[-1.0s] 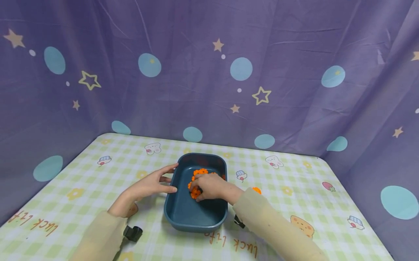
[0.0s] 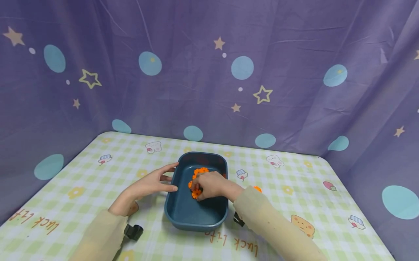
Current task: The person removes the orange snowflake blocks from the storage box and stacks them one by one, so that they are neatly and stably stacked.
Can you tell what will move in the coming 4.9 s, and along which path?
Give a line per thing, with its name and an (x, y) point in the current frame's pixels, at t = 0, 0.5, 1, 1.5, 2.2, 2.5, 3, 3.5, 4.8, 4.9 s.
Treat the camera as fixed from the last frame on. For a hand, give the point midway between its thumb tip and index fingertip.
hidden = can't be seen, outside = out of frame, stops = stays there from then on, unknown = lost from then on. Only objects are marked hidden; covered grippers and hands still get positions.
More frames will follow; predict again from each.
orange snowflake block: (196, 194) (197, 193) (203, 190) (209, 184) (221, 179) (226, 177) (239, 178) (246, 183) (256, 188) (256, 188)
right hand: (190, 196) (190, 195) (196, 191) (202, 186) (213, 180) (219, 179) (231, 180) (239, 184) (248, 191) (249, 191)

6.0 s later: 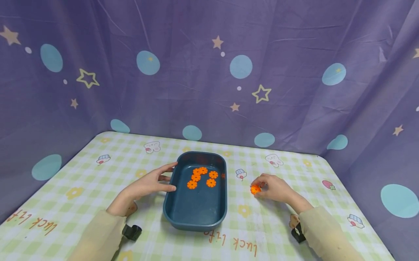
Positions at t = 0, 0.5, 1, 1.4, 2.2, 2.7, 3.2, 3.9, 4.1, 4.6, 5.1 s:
right hand: (248, 192) (249, 187) (239, 179) (228, 173) (207, 176) (203, 180) (202, 183) stops

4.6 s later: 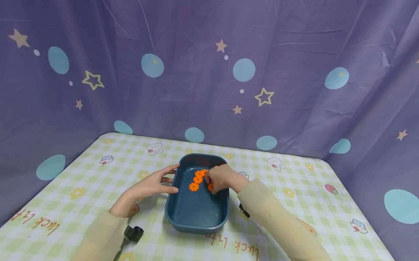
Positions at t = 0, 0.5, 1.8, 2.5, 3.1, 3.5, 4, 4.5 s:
orange snowflake block: (211, 186) (210, 183) (222, 172) (238, 173) (248, 179) (254, 185) (258, 189) (258, 191)
right hand: (206, 188) (204, 186) (216, 173) (231, 175) (242, 181) (247, 187) (250, 191) (251, 194)

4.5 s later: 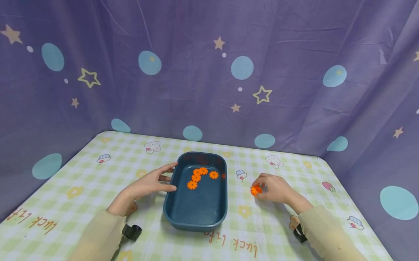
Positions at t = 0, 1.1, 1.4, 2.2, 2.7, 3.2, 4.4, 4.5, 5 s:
right hand: (249, 192) (247, 187) (242, 182) (222, 172) (204, 174) (193, 183) (187, 189) stops

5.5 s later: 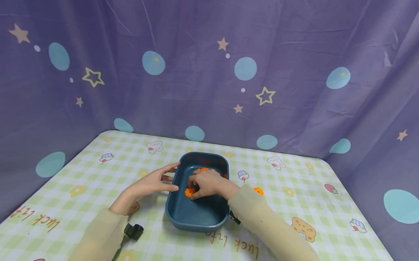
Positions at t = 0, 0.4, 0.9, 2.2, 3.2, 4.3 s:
orange snowflake block: (190, 192) (191, 194) (194, 190) (222, 174) (247, 177) (257, 189)
right hand: (185, 194) (186, 195) (189, 191) (217, 176) (241, 179) (251, 190)

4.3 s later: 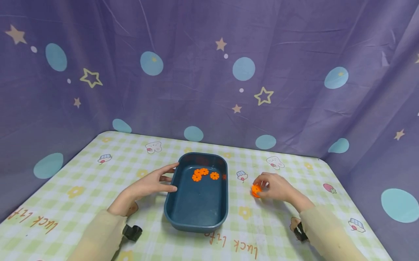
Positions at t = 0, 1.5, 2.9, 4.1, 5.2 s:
right hand: (249, 190) (250, 188) (219, 168) (196, 175) (195, 175)

